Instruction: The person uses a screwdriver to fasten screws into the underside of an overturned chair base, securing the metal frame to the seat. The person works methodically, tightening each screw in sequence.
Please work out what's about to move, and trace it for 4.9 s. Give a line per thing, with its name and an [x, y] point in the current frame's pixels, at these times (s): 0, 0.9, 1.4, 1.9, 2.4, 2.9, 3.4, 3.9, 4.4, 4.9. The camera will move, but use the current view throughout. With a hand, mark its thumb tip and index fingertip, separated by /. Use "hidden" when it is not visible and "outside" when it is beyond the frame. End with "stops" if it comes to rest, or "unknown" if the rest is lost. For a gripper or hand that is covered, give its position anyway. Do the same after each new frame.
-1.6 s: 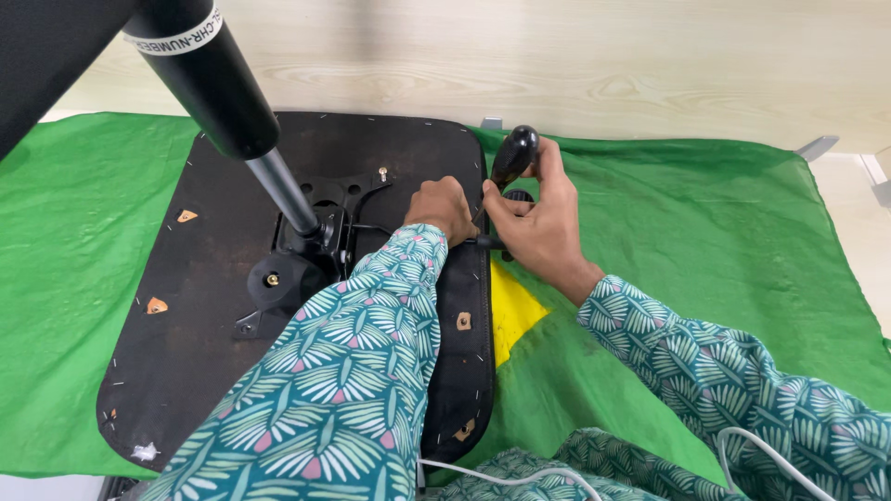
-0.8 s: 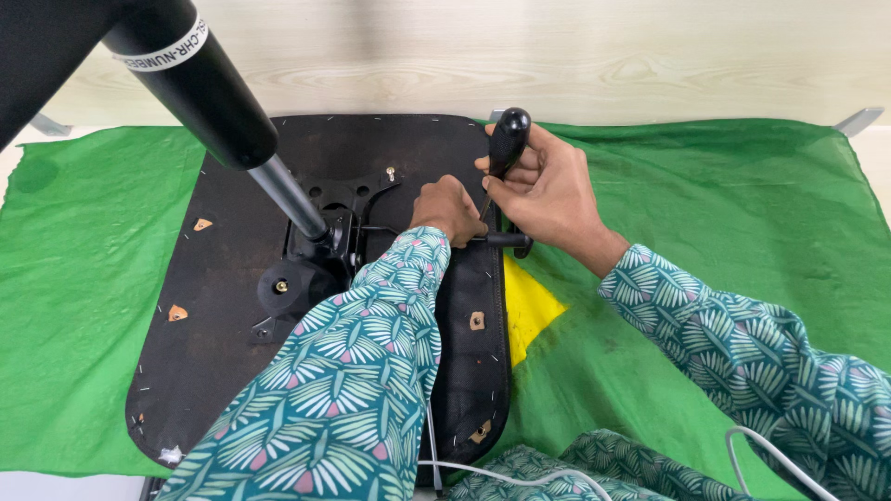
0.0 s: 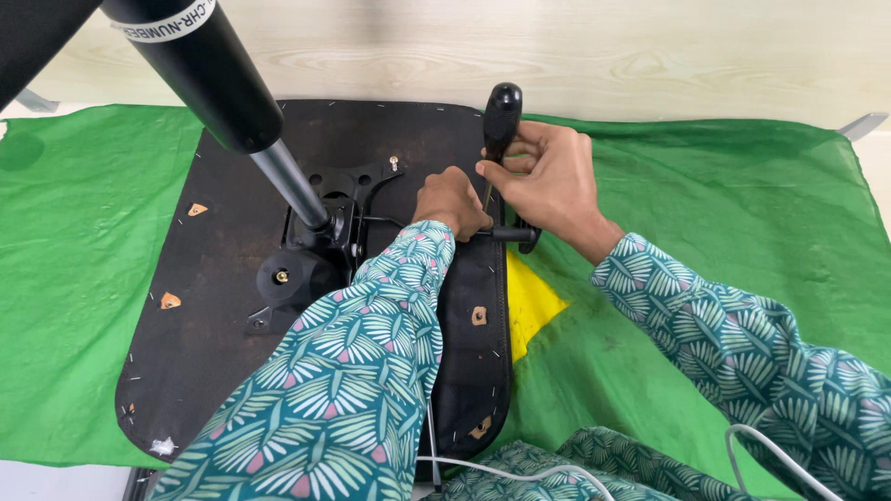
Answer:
short black-handled screwdriver: [497, 139] [501, 149] [537, 140] [590, 159] [483, 310] [457, 320] [436, 416] stops
long black-handled screwdriver: [432, 434] [432, 434] [432, 434] [432, 434] [432, 434] [411, 375] [439, 346] [560, 174] [606, 142] [541, 168]
left hand: [488, 225]/[473, 216] [489, 224]/[473, 218] [494, 222]/[472, 213] [489, 214]/[472, 210] [413, 224]/[404, 226] [431, 302]/[392, 300] [479, 265]/[451, 265] [457, 173]/[460, 169] [471, 220]/[478, 211] [482, 229]/[476, 222]
right hand: [485, 171]/[490, 146] [487, 171]/[503, 135] [515, 156]/[530, 106] [556, 154]/[588, 102] [469, 305]/[473, 260] [445, 316]/[463, 258] [460, 306]/[448, 276] [549, 156]/[573, 122] [592, 123]/[640, 82] [521, 155]/[566, 112]

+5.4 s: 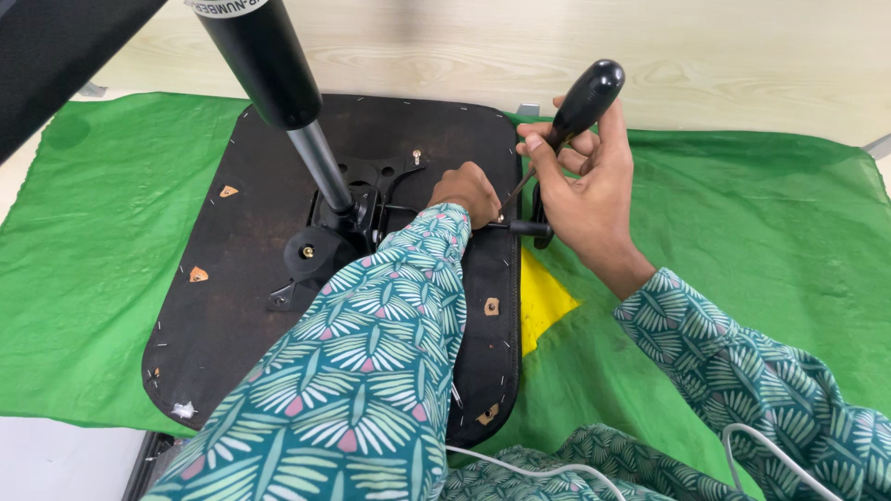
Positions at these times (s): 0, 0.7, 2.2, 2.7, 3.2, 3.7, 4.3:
long black-handled screwdriver: [553, 142] [566, 139] [555, 124] [551, 130] [547, 130] [539, 128] [550, 130]
right hand: [536, 140]/[563, 99] [550, 142]/[574, 88] [542, 133]/[563, 99] [535, 135]/[560, 120] [532, 138]/[563, 120] [524, 139]/[532, 101] [535, 138]/[541, 100]

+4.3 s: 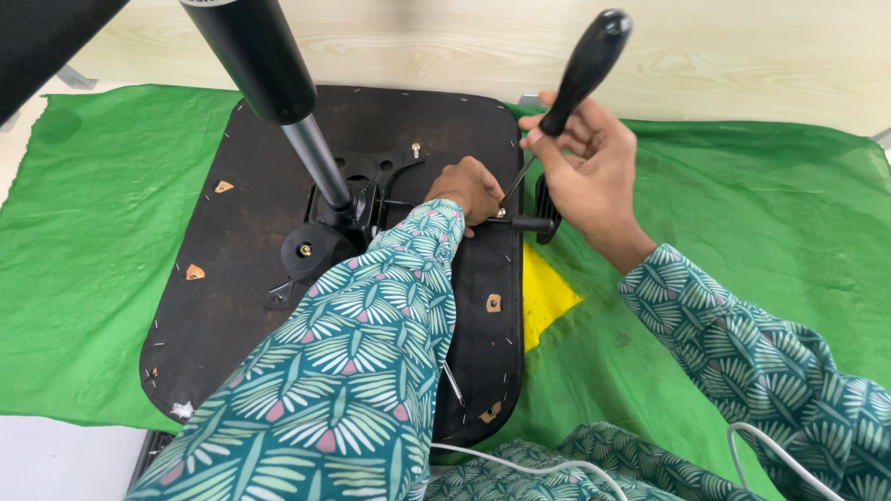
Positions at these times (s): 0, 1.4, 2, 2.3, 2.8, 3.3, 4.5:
long black-handled screwdriver: [553, 122] [549, 192] [556, 196] [556, 200] [590, 198] [629, 149] [576, 123]
left hand: [496, 208]/[501, 205] [511, 212]/[495, 212] [516, 211]/[497, 210] [511, 212]/[501, 205] [499, 207]/[503, 202] [500, 202]/[497, 199] [492, 199]/[490, 200]
right hand: [537, 131]/[543, 91] [520, 213]/[535, 204] [518, 213]/[537, 210] [517, 214]/[535, 213] [565, 192]/[565, 195] [649, 96]/[622, 133] [553, 110]/[552, 114]

